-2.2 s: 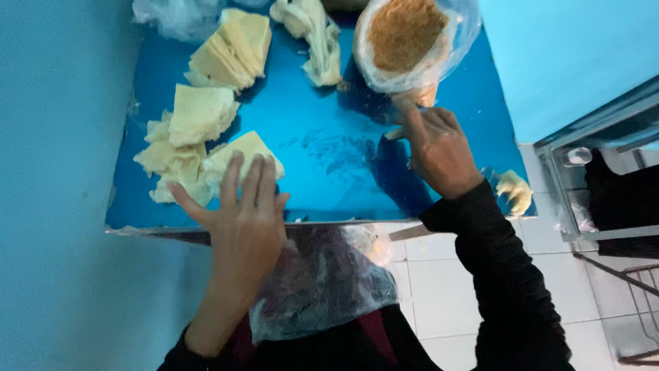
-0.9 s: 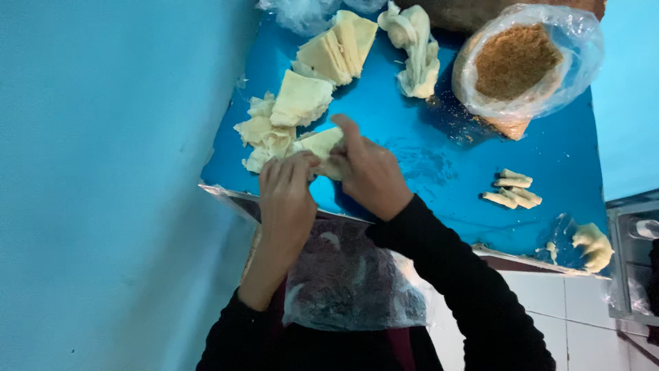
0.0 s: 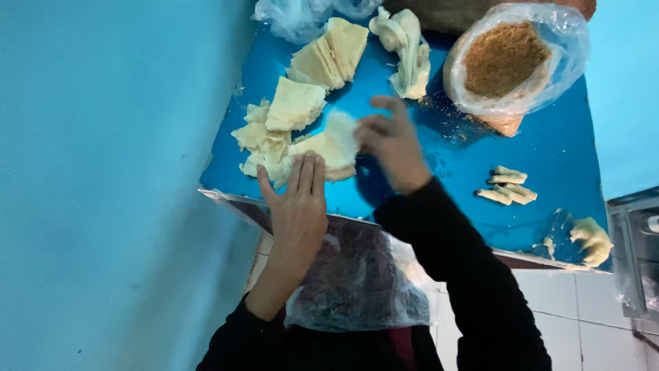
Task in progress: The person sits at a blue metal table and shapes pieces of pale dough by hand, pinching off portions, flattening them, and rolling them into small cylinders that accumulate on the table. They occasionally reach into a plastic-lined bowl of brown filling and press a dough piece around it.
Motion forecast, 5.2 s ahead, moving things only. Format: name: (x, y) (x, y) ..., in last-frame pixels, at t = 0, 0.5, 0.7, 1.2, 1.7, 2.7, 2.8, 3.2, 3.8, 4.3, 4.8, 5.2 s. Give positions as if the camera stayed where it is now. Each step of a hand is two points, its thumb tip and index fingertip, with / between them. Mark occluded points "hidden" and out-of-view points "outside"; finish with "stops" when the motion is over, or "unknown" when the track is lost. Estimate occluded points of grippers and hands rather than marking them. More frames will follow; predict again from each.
thin pale dough wrapper: (341, 136) (405, 199) (415, 203) (419, 204) stops
left hand: (312, 187)/(316, 158) (354, 213)/(369, 191) (390, 236)/(397, 216) (392, 237)/(397, 216) (393, 236)/(398, 215) (390, 233)/(404, 214) (387, 232)/(407, 216) (385, 232)/(406, 216) (387, 219)/(384, 200) (392, 208)/(380, 205) (389, 206)/(379, 207) (396, 209)/(393, 204)
right hand: (358, 131)/(370, 101) (418, 220)/(418, 190) (449, 228)/(448, 190) (443, 213)/(420, 187) (452, 191)/(431, 173) (446, 204)/(425, 185) (450, 203)/(428, 185) (496, 153)/(483, 131) (464, 74)/(486, 36) (422, 190)/(430, 176) (435, 222)/(426, 195) (448, 213)/(445, 184)

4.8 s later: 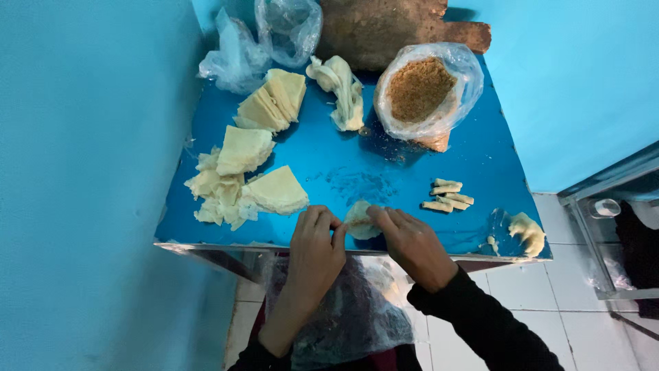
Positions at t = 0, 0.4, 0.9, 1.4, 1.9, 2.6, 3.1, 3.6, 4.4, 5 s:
thin pale dough wrapper: (361, 220) (368, 220) (365, 219) (362, 219) (365, 214) (364, 219) (364, 218) (396, 210) (448, 196) (448, 196)
thin pale dough wrapper: hidden hidden hidden hidden hidden hidden hidden (278, 189) (264, 180) (288, 175)
left hand: (343, 225)/(335, 228) (349, 226)/(346, 222) (349, 237)/(358, 224) (351, 220)/(353, 216) (350, 223)/(352, 218) (347, 225)/(350, 220) (361, 240)/(354, 206) (276, 219)/(269, 204) (271, 234)/(275, 196) (289, 219)/(280, 197)
right hand: (387, 233)/(373, 210) (397, 223)/(388, 198) (393, 232)/(380, 196) (364, 219)/(352, 180) (374, 218)/(363, 186) (379, 221)/(363, 187) (392, 238)/(373, 207) (440, 194)/(435, 161) (281, 195)/(277, 163) (319, 163)/(316, 143)

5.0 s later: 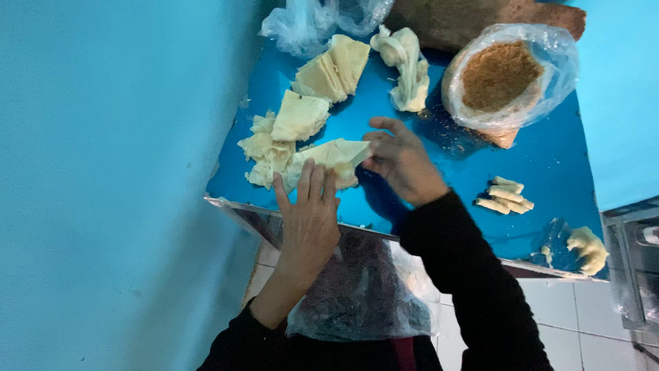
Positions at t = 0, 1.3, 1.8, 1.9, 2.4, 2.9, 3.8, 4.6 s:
thin pale dough wrapper: (340, 154) (419, 224) (423, 225) (425, 213) (410, 209) stops
left hand: (334, 199)/(329, 176) (424, 223)/(418, 223) (410, 209)/(413, 212) (410, 201)/(412, 201) (384, 235)/(401, 225) (387, 253)/(397, 237) (393, 249)/(399, 232) (280, 171)/(280, 162)
right hand: (375, 146)/(373, 124) (431, 221)/(437, 174) (430, 219)/(434, 170) (431, 210)/(437, 162) (505, 250)/(503, 223) (626, 334)/(598, 292) (438, 210)/(415, 190) (460, 185)/(437, 177)

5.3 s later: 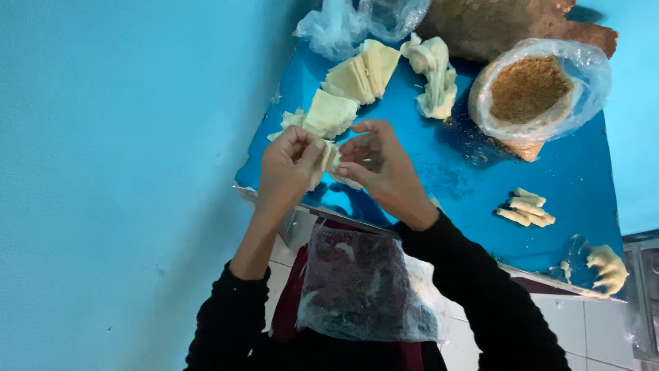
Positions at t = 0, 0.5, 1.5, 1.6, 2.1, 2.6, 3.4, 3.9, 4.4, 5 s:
small torn dough scrap: (329, 156) (319, 160) (318, 160) (316, 159) (309, 129) (348, 136) (452, 211) (445, 220) (433, 219) (425, 224)
clump of torn dough sheets: (317, 167) (310, 172) (304, 176) (303, 177) (304, 168) (289, 168) stops
left hand: (322, 144)/(320, 150) (306, 139)/(308, 135) (296, 175)/(295, 173) (296, 176)/(293, 174) (292, 159)/(292, 152) (341, 152)/(342, 145) (310, 164)/(311, 153) (403, 239)/(400, 233) (399, 248)/(398, 239) (406, 252)/(408, 239)
right hand: (342, 169)/(355, 131) (329, 164)/(338, 122) (327, 148)/(314, 123) (322, 147)/(311, 124) (317, 114)/(317, 82) (362, 125)/(362, 102) (457, 203)/(467, 174) (443, 217)/(458, 187) (425, 222)/(441, 192) (442, 232)/(454, 206)

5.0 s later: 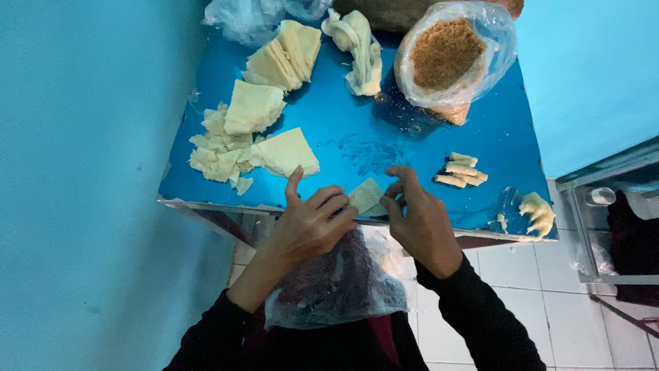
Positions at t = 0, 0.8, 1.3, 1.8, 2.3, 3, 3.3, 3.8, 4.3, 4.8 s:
thin pale dough wrapper: (367, 199) (367, 199) (367, 199) (367, 199) (367, 199) (367, 199) (367, 199) (371, 196) (389, 144) (377, 187)
left hand: (354, 225)/(353, 213) (358, 205)/(347, 208) (355, 210)/(351, 203) (357, 214)/(355, 208) (356, 222)/(356, 210) (356, 220)/(356, 210) (357, 215)/(355, 208) (351, 198)/(351, 200) (377, 135)/(377, 135) (357, 201)/(367, 197)
right hand: (383, 200)/(389, 173) (373, 197)/(376, 169) (383, 178)/(394, 148) (378, 200)/(388, 173) (380, 198)/(381, 168) (393, 195)/(391, 166) (398, 207)/(403, 175) (374, 219)/(379, 181) (406, 143)/(424, 94) (388, 206)/(390, 172)

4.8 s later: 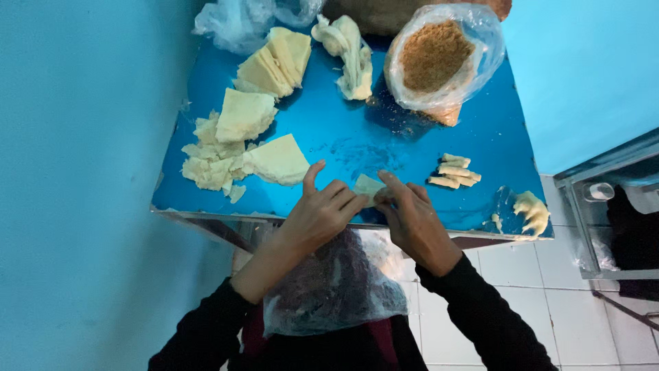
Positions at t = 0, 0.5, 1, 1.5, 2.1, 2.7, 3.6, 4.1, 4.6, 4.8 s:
left hand: (352, 205)/(361, 200) (351, 207)/(355, 209) (356, 214)/(353, 212) (361, 214)/(356, 210) (355, 225)/(355, 212) (356, 212)/(351, 204) (349, 210)/(341, 206) (353, 205)/(345, 205) (359, 214)/(367, 204) (362, 215)/(368, 204)
right hand: (382, 208)/(383, 175) (393, 201)/(394, 165) (384, 189)/(387, 147) (382, 200)/(378, 168) (436, 71)/(434, 53) (407, 75)/(418, 45) (366, 204)/(369, 193) (400, 208)/(382, 179) (398, 197)/(395, 163) (395, 199)/(393, 167)

